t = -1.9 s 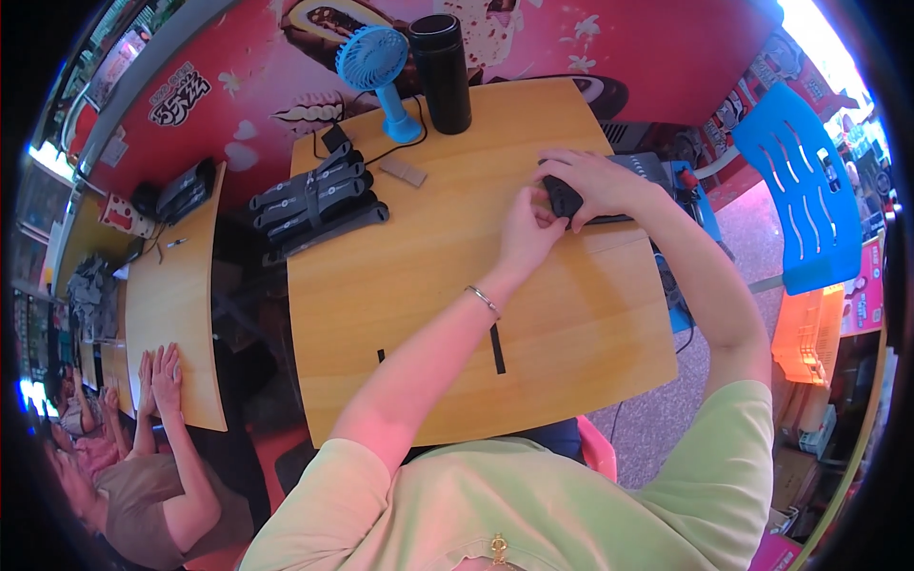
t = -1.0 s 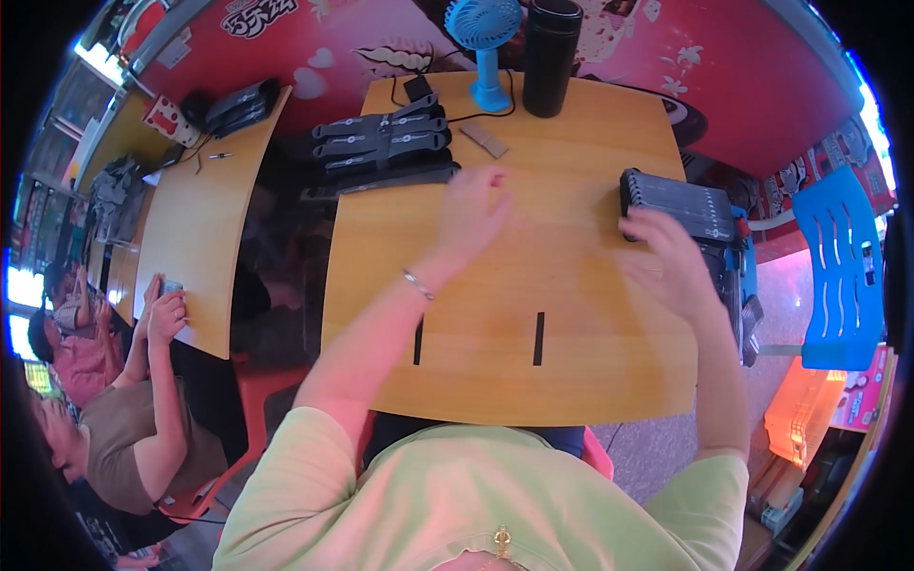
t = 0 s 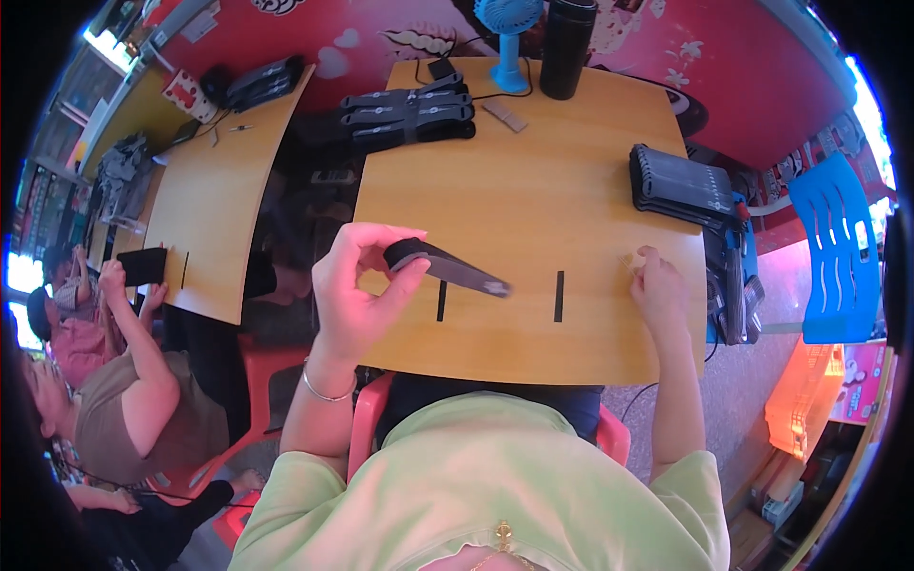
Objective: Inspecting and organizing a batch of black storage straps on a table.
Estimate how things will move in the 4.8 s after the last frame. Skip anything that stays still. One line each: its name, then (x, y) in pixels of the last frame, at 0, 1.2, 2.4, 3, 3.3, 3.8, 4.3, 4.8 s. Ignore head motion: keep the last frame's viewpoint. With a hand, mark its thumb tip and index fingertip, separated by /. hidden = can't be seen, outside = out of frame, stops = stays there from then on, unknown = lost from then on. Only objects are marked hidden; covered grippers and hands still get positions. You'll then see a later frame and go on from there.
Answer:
stack of black storage straps: (446, 266) (425, 261) (411, 256) (453, 225) (460, 235) (455, 236) (467, 252) (499, 264)
thin wooden pick: (637, 261) (512, 307) (509, 298) (502, 305) (506, 307) (498, 299) (530, 285) (519, 314)
left hand: (428, 259)/(415, 228) (470, 297)/(477, 272) (493, 301)/(477, 255) (503, 310)/(496, 264) (498, 326)/(503, 282) (490, 327)/(501, 292) (480, 346)/(499, 318) (484, 301)/(508, 306)
right hand: (646, 273)/(646, 255) (535, 309)/(526, 295) (516, 301)/(517, 287) (519, 307)/(512, 293) (528, 309)/(520, 301) (528, 305)/(516, 297) (557, 290)/(549, 276) (519, 345)/(517, 300)

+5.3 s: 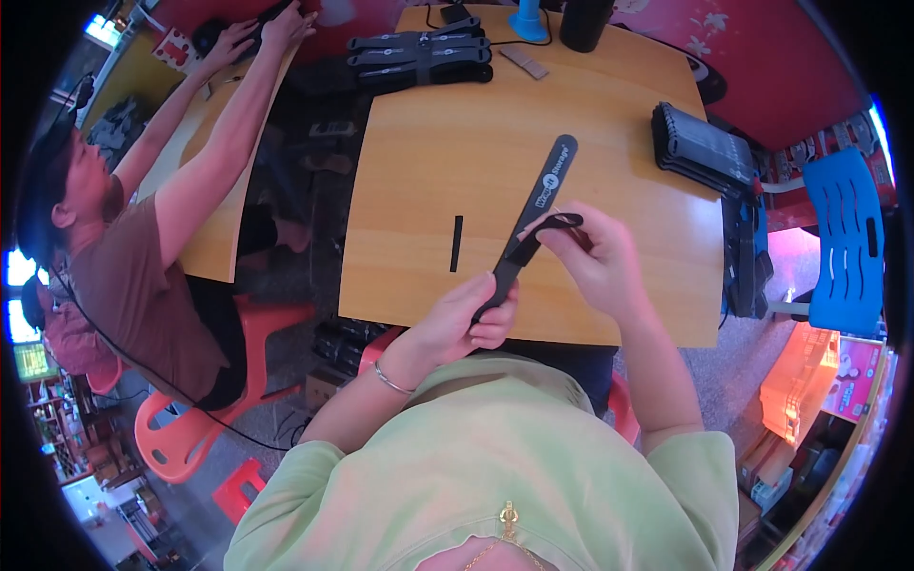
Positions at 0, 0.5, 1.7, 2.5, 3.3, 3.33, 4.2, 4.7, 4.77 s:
stack of black storage straps: (526, 226) (494, 265) (525, 223) (511, 201) (458, 143) (456, 144) (411, 201) (410, 191) (409, 219)
thin wooden pick: hidden hidden (864, 191) (617, 175) (578, 227) (567, 230) (554, 232) (547, 228) (543, 237)
single black storage strap: (531, 243) (601, 127) (673, 147) (622, 135) (643, 163) stops
left hand: (495, 264)/(517, 291) (463, 300)/(475, 323) (495, 256)/(516, 283) (497, 243)/(526, 260) (509, 204)/(516, 173) (509, 204)/(514, 171) (526, 226)/(506, 188) stops
right hand: (549, 229)/(547, 214) (655, 63)/(650, 64) (805, 163)/(831, 107) (628, 177)/(625, 161) (590, 238)/(592, 219) (584, 242)/(586, 225) (568, 244)/(572, 233) (560, 239)/(563, 233) (549, 246)/(551, 239)

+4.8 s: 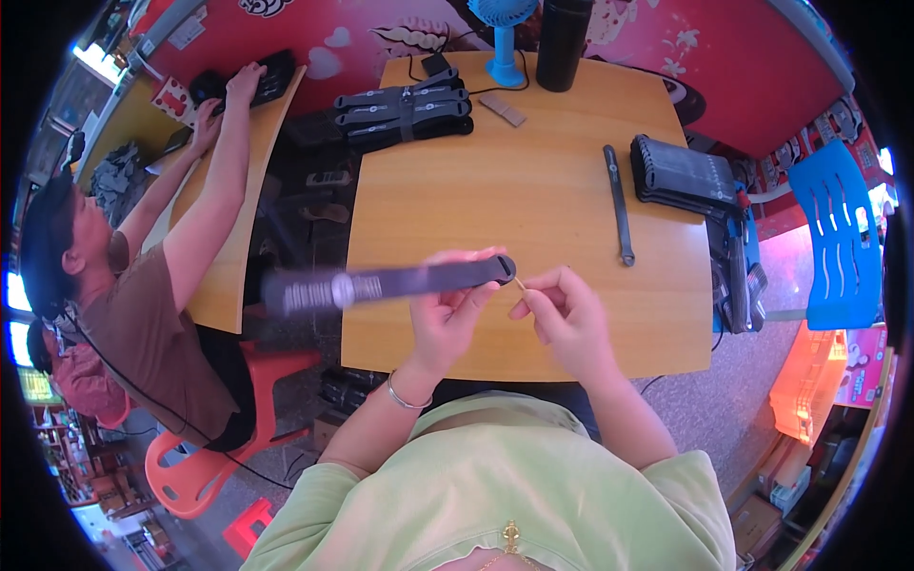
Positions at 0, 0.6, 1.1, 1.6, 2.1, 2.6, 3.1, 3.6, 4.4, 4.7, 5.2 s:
stack of black storage straps: (397, 283) (457, 198) (482, 196) (453, 193) (496, 192) (464, 201) (469, 204) (500, 224) (488, 237) (486, 236) (503, 268)
thin wooden pick: (523, 288) (518, 275) (504, 287) (505, 272) (498, 289) (501, 280) (490, 292) (503, 302) (519, 296) (505, 308) hidden
left hand: (499, 282)/(477, 247) (499, 265)/(498, 225) (513, 290)/(516, 270) (509, 272)/(508, 245) (500, 294)/(504, 272) (498, 311)/(506, 273) (482, 290)/(495, 264) (491, 304)/(511, 284) (478, 288)/(506, 295) (470, 282)/(498, 295) (473, 307)/(499, 326)
right hand: (529, 297)/(531, 290) (530, 285)/(528, 270) (524, 289)/(519, 284) (518, 282)/(511, 260) (518, 292)/(507, 283) (532, 286)/(515, 271) (514, 305)/(503, 278) (505, 302)/(503, 289) (506, 309)/(501, 296) (495, 320)/(491, 295) (541, 224)/(535, 227)

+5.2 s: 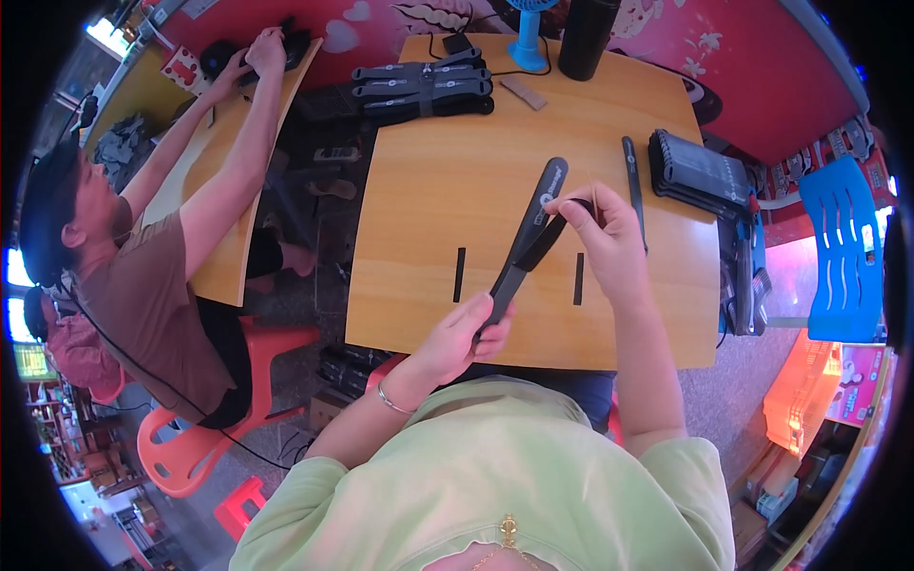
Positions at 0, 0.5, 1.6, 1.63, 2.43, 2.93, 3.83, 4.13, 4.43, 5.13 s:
stack of black storage straps: (520, 248) (500, 255) (494, 288) (496, 286) (456, 251) (453, 251) (458, 242) (443, 230) (461, 234) (436, 230)
thin wooden pick: hidden hidden hidden hidden (583, 200) (633, 218) (601, 186) (626, 180) (631, 190) (618, 174)
single black storage strap: (634, 186) (634, 186) (634, 186) (634, 186) (634, 186) (638, 176) (634, 155) (634, 155) (634, 156) (633, 165)
single black storage strap: (540, 246) (505, 266) (614, 173) (617, 171) (582, 167) (585, 177) (605, 149) (610, 163) stops
left hand: (487, 287)/(512, 307) (486, 260)/(514, 283) (459, 294)/(483, 320) (458, 293)/(484, 320) (429, 264)/(459, 285) (430, 264)/(460, 281) (440, 260)/(469, 270) (437, 254)/(469, 256) (449, 257)/(482, 250) (450, 264)/(463, 227)
right hand: (562, 206)/(557, 208) (518, 295)/(515, 278) (655, 134)/(652, 152) (658, 131)/(655, 149) (597, 202)/(590, 189) (639, 215)/(639, 204) (601, 190)/(606, 175) (627, 187)/(633, 176) (637, 197)/(636, 187) (621, 185)/(620, 169)

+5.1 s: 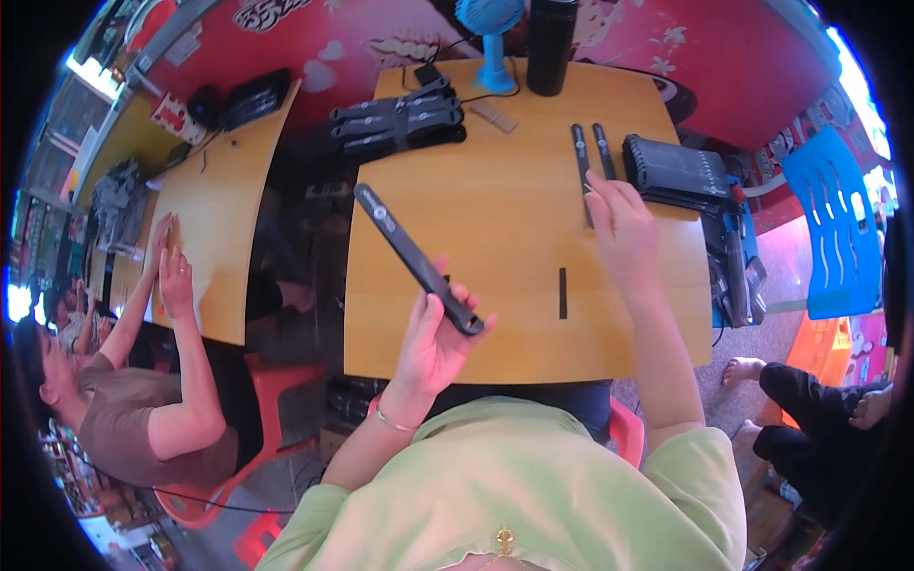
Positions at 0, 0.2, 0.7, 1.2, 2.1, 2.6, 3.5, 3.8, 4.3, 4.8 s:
stack of black storage straps: (418, 260) (398, 251) (385, 248) (386, 246) (389, 323) (399, 265) (464, 201) (455, 224) (486, 224) (467, 233)
thin wooden pick: (591, 187) (570, 211) (498, 291) (497, 285) (492, 288) (489, 271) (486, 279) (490, 286) (489, 300) (488, 314)
left hand: (433, 291)/(445, 254) (438, 277)/(443, 242) (467, 279)/(446, 233) (470, 274)/(442, 230) (476, 284)/(449, 252) (478, 280)/(449, 237) (490, 283)/(486, 244) (484, 303)/(488, 259) (487, 288)/(503, 276) (496, 297)/(491, 287)
right hand: (595, 198)/(593, 182) (549, 255)/(539, 231) (521, 296)/(518, 283) (519, 292)/(515, 282) (504, 288)/(502, 282) (503, 273)/(502, 254) (507, 276)/(501, 268) (512, 279)/(503, 272) (535, 322)/(529, 266) (494, 311)/(479, 285)

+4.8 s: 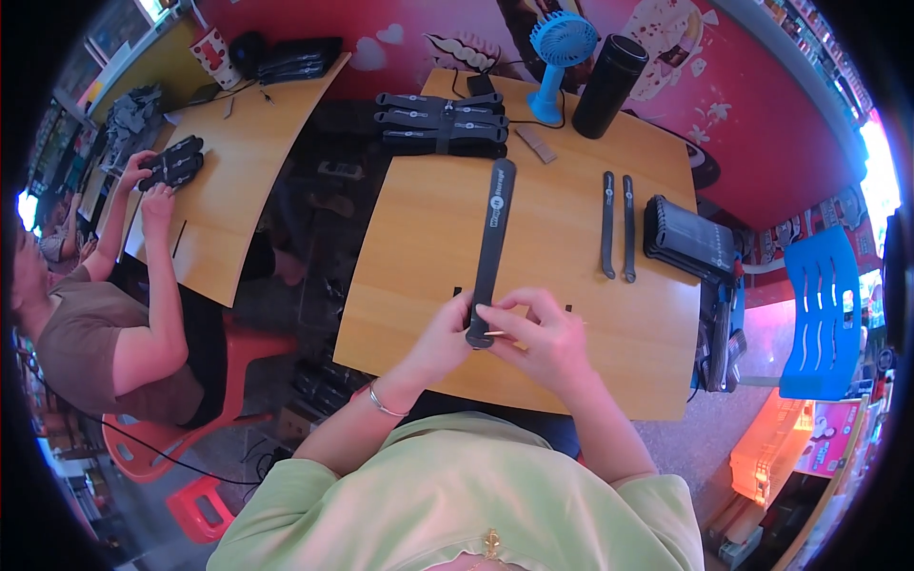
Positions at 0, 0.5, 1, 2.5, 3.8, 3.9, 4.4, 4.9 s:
stack of black storage straps: (490, 251) (501, 248) (491, 320) (457, 271) (459, 264) (462, 261) (466, 260) (456, 247)
thin wooden pick: (497, 334) (503, 319) hidden (578, 216) hidden hidden (581, 223) (594, 217)
single black storage strap: hidden (471, 251) (584, 244) (575, 206) (580, 214) stops
small brown cardboard piece: (534, 144) (534, 144) (534, 144) (534, 144) (532, 125) stops
left hand: (505, 319)/(501, 309) (499, 306)/(505, 291) (464, 359)/(463, 361) (427, 295)/(456, 324) (435, 293)/(459, 317) (439, 290)/(464, 312) (447, 292)/(481, 303) (462, 303)/(488, 280)
right hand: (502, 332)/(495, 306) (503, 316)/(495, 305) (658, 212)/(650, 207) (582, 219)/(582, 201) (545, 144)/(554, 133) (547, 137)/(554, 125) (587, 235)/(587, 215) (595, 241)/(594, 219)

